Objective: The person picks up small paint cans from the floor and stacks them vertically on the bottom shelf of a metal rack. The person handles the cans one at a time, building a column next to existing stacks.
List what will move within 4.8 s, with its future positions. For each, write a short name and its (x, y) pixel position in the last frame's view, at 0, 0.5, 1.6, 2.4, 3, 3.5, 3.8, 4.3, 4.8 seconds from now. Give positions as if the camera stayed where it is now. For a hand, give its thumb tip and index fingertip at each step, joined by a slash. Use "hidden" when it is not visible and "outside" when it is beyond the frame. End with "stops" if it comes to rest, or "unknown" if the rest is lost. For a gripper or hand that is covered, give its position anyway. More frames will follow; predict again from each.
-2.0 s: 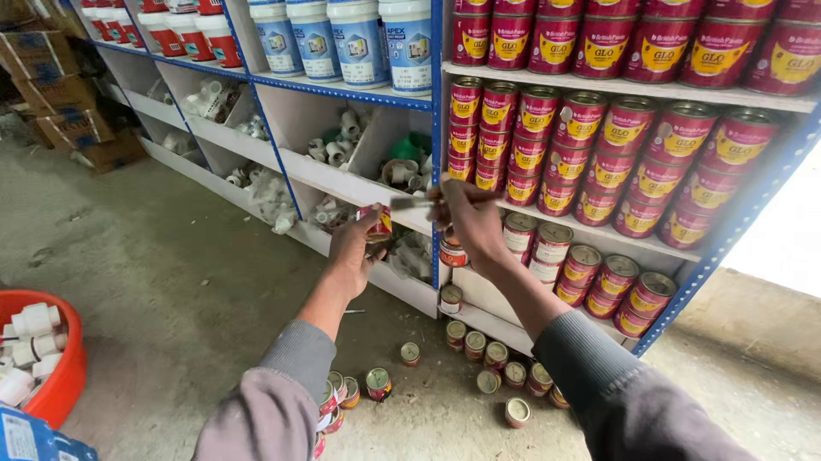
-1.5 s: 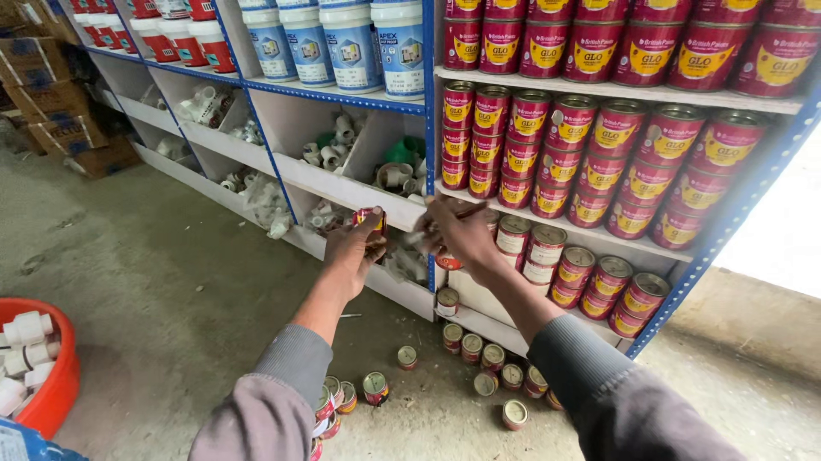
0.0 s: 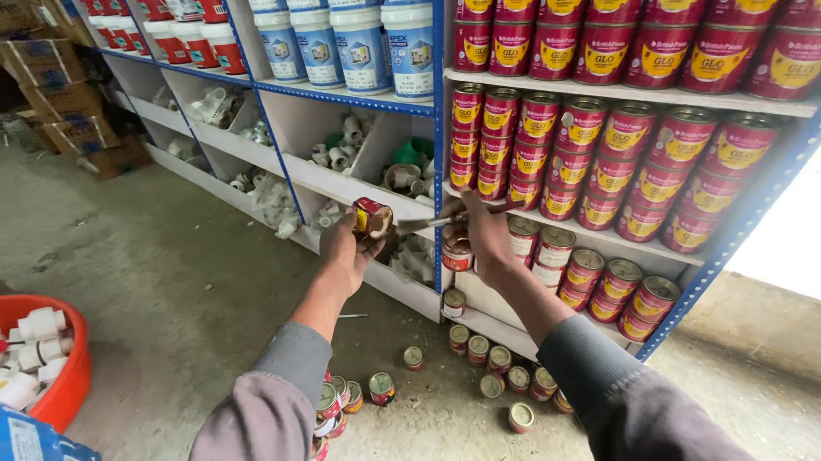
red-handled paintbrush: (452, 219) (442, 215) (454, 308) outside stops
small red paint can with yellow and white label: (372, 218) (382, 228) (419, 274) (451, 336) (444, 321) (441, 322) (445, 320) (452, 314) (454, 310)
small red paint can with white label: (453, 302) (453, 302) (453, 302) (453, 302) (454, 299) (467, 311) (489, 320) (523, 336) (523, 336)
left hand: (352, 208)/(360, 217) (363, 219)/(371, 224) (424, 262)/(415, 267) (456, 343)/(446, 329) (454, 324)/(437, 314) (454, 324)/(433, 315) (450, 326)/(439, 311) (456, 318)/(445, 301) (446, 322)/(447, 301)
right hand: (459, 195)/(437, 215) (439, 207)/(425, 220) (443, 315)/(453, 322) (480, 329)/(471, 324) (463, 316)/(462, 315) (477, 320)/(482, 321) (516, 331)/(518, 337) (456, 327)/(451, 304) (463, 320)/(461, 308)

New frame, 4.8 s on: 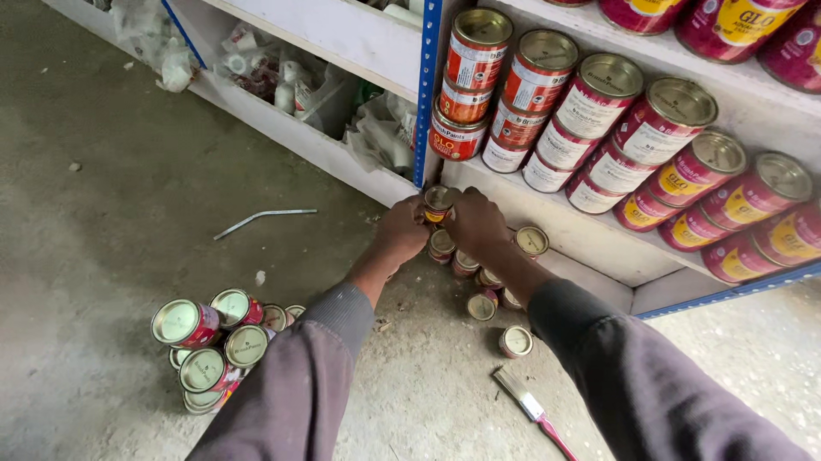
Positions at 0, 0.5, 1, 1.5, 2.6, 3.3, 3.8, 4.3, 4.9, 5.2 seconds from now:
small red paint can with stained lid: (341, 313) (341, 313) (341, 313) (341, 313) (341, 313) (341, 313) (341, 313) (341, 313) (350, 304) (368, 281)
left hand: (426, 224)/(429, 192) (417, 226)/(414, 197) (417, 232)/(418, 212) (415, 233)/(416, 214) (425, 233)/(422, 200) (421, 235)/(421, 205) (416, 237)/(421, 212) (364, 266)/(367, 262) (356, 278)/(351, 284) (373, 255)/(367, 265)
right hand: (449, 217)/(447, 200) (444, 210)/(451, 208) (443, 215)/(454, 212) (443, 204)/(448, 210) (442, 205)/(442, 198) (444, 206)/(445, 196) (444, 208)/(444, 200) (371, 275)/(385, 277) (366, 297)/(365, 293) (381, 282)/(375, 274)

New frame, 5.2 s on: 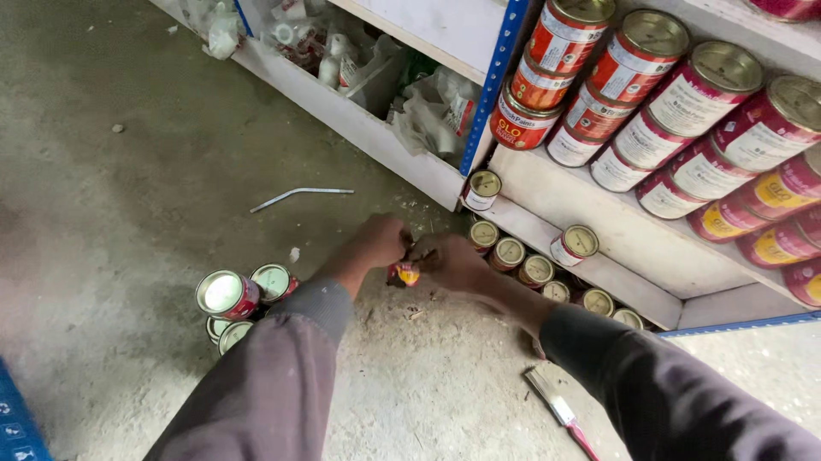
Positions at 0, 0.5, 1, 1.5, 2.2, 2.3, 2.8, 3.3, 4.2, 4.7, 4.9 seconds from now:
small red paint can with yellow and white label: (481, 191) (481, 191) (496, 204) hidden hidden hidden hidden hidden hidden hidden hidden
small red paint can with stained lid: (404, 269) (432, 229) (450, 212) (472, 209) (475, 200) (477, 199) (481, 194) stops
left hand: (407, 242)/(400, 251) (436, 240)/(429, 220) (445, 221)/(442, 197) (457, 217)/(459, 184) (453, 226)/(455, 202) (457, 226)/(459, 204) (461, 216)/(459, 203) (461, 218)/(456, 202) (458, 220)/(464, 192) (466, 218)/(469, 189) (470, 215)/(472, 186)
right hand: (416, 271)/(409, 262) (442, 228)/(441, 217) (505, 215)/(502, 199) (476, 218)/(473, 198) (471, 205)/(493, 198) (467, 205)/(494, 199) (485, 199)/(504, 194) (480, 201)/(496, 191) (483, 199)/(486, 190) (487, 202)/(497, 195) (483, 197)/(492, 197)

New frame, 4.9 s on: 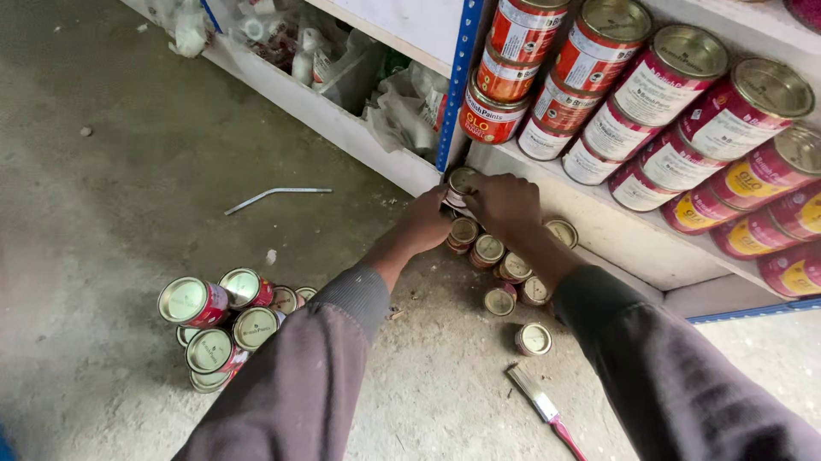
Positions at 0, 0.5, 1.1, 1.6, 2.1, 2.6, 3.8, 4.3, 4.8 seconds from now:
small red paint can with yellow and white label: hidden hidden hidden (487, 207) (495, 192) (467, 174) stops
left hand: (452, 210)/(454, 181) (440, 217)/(444, 179) (442, 218)/(444, 180) (449, 227)/(448, 204) (440, 213)/(440, 194) (442, 203)/(443, 184) (451, 214)/(447, 185) stops
right hand: (464, 192)/(474, 192) (458, 187)/(467, 191) (463, 192)/(466, 187) (478, 212)/(492, 193) (494, 200)/(502, 196) (466, 187)/(468, 174) (466, 185)/(474, 180) (471, 180)/(479, 184) (468, 186)/(475, 180)

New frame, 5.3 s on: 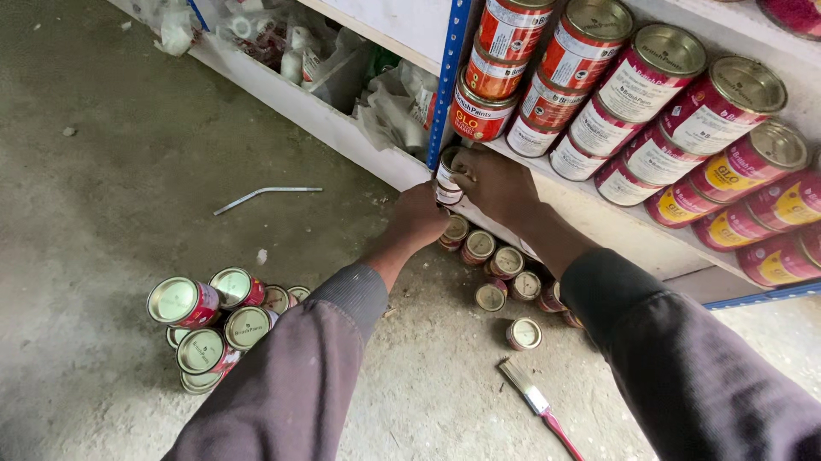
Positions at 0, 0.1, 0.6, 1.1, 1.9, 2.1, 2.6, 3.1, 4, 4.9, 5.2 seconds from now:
left hand: (439, 208)/(434, 185) (439, 210)/(434, 187) (441, 207)/(435, 189) (443, 205)/(437, 188) (442, 206)/(436, 190) (442, 206)/(435, 187) (440, 205)/(433, 185) (443, 208)/(436, 193) (441, 208)/(433, 186) (469, 208)/(471, 200) (491, 214)/(494, 204)
right hand: (453, 177)/(457, 170) (454, 176)/(456, 170) (452, 169)/(456, 165) (454, 178)/(460, 178) (454, 176)/(458, 174) (457, 178)/(454, 169) (457, 171)/(459, 170) (453, 179)/(456, 174) (458, 176)/(454, 168) (497, 200)/(491, 186) (515, 215)/(518, 213)

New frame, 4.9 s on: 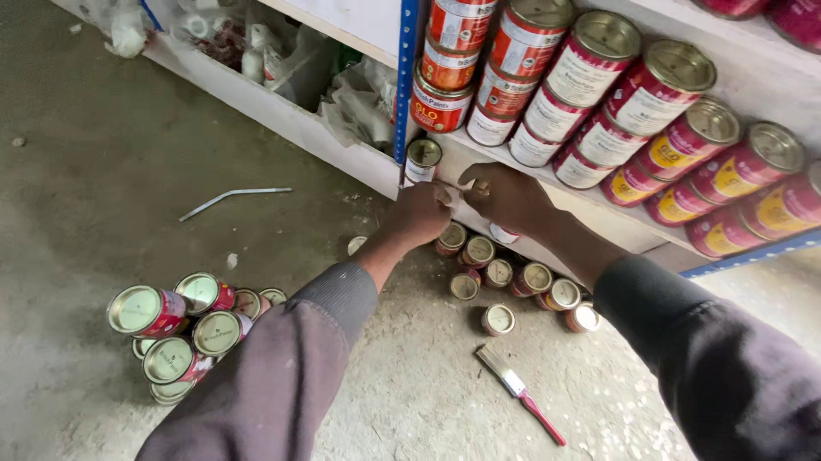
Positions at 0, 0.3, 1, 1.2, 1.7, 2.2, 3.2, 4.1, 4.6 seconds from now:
small red paint can with white label: (504, 232) (504, 232) (495, 222) (487, 222) (476, 214) (472, 212) (470, 210) (456, 170) (432, 158)
left hand: (442, 203)/(445, 195) (465, 209)/(467, 198) (463, 219)/(462, 202) (465, 219)/(462, 200) (469, 214)/(454, 201) (471, 219)/(454, 217) (480, 218)/(452, 225) (470, 177)/(451, 158) (437, 163)/(417, 136)
right hand: (469, 195)/(462, 181) (487, 208)/(490, 206) (504, 219)/(503, 214) (503, 210)/(497, 209) (490, 201)/(486, 198) (490, 196)/(482, 198) (489, 194)/(482, 189) (456, 183)/(474, 163) (422, 167)/(444, 150)

